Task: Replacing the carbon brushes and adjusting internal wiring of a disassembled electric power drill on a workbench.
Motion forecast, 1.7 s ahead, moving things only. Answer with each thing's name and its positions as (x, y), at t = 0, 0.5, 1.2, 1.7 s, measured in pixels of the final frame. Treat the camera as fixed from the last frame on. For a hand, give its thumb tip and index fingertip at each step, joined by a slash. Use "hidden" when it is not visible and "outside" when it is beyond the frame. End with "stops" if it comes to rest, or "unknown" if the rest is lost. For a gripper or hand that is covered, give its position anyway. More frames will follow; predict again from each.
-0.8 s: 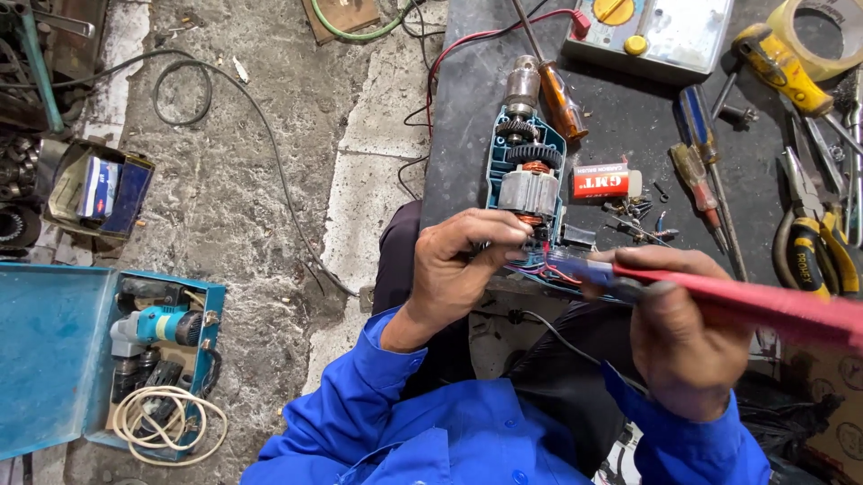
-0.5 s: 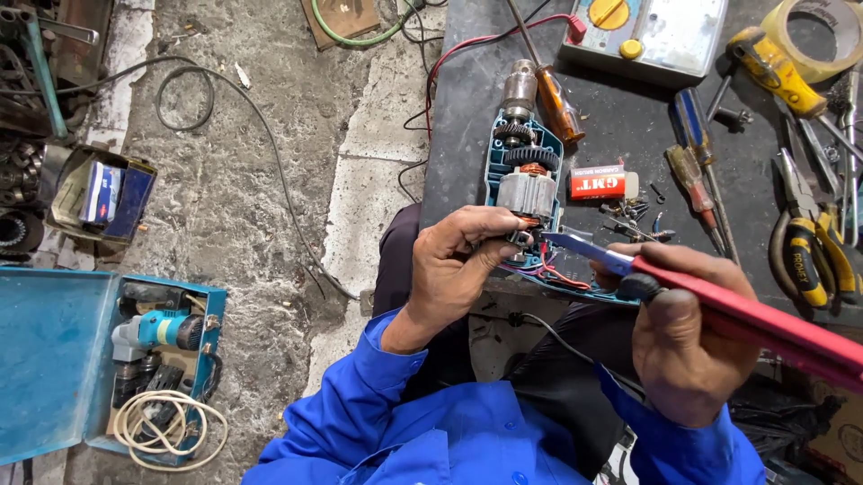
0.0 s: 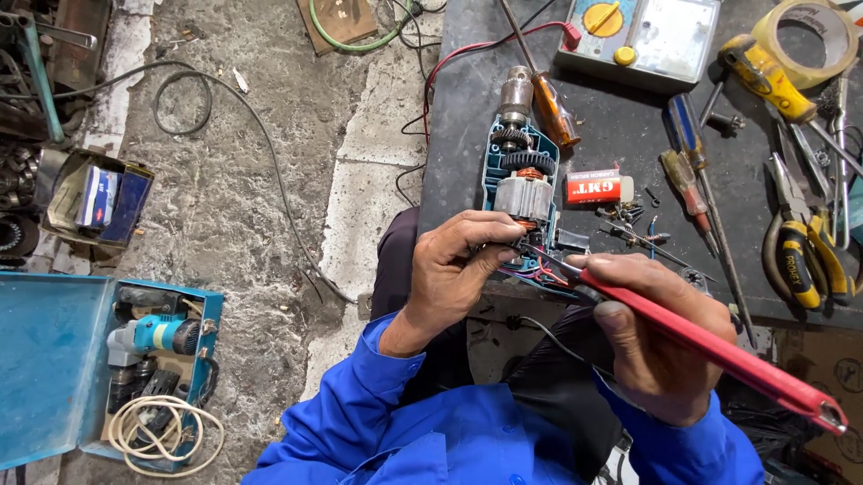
red utility knife: (696, 338) (663, 370) (698, 343) (683, 352)
right hand: (607, 305)/(593, 267) (594, 324)/(604, 283) (613, 310)/(603, 269) (591, 319)/(578, 279)

